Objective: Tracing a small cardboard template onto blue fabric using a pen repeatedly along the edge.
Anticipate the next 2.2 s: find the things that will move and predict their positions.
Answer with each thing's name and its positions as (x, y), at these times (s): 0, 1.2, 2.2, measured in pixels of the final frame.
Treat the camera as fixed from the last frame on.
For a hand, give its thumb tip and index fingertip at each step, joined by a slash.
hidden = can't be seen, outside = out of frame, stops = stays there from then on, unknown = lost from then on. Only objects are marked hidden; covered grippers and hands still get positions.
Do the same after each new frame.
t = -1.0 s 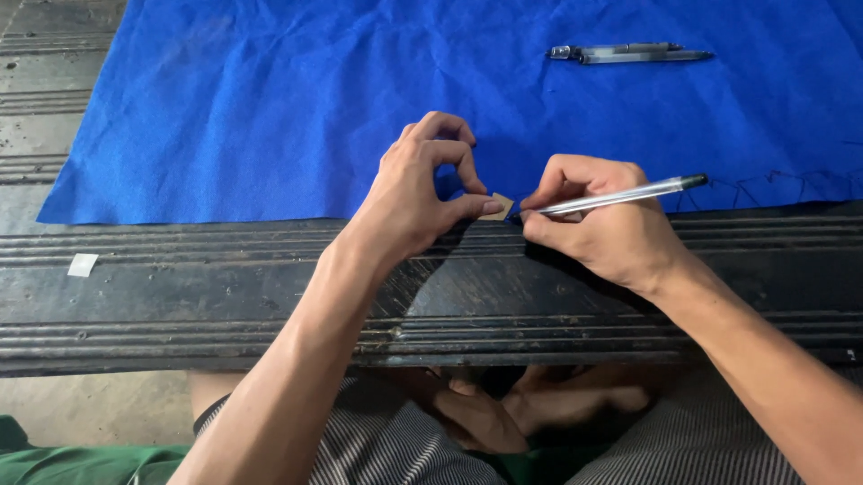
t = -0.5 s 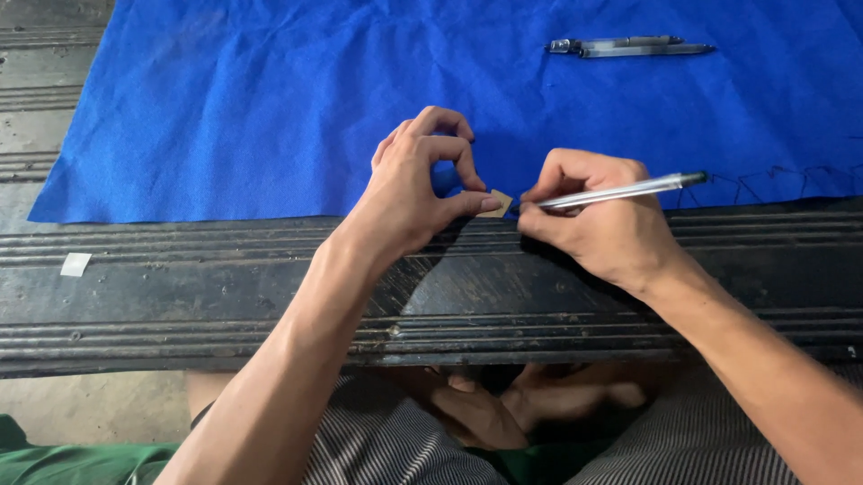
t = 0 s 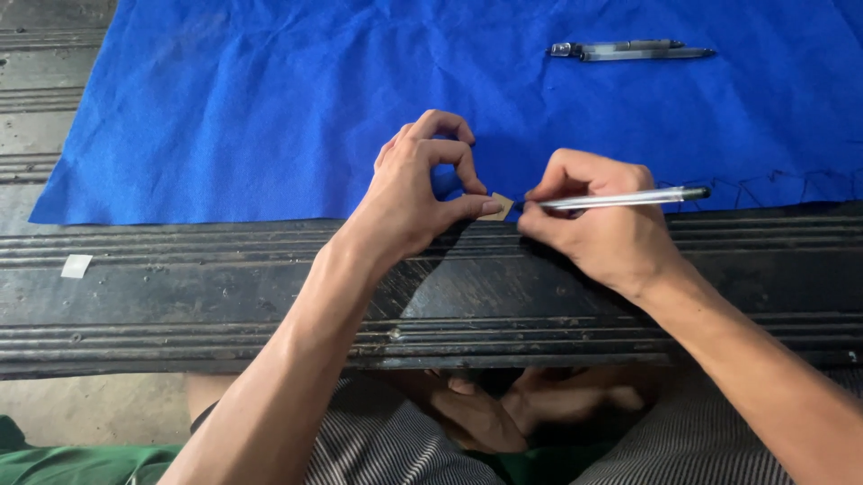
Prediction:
clear ballpoint pen with dark end: (615, 199) (612, 181) (612, 183)
right hand: (526, 210)/(542, 213) (521, 218)/(521, 204) (520, 221)/(519, 205)

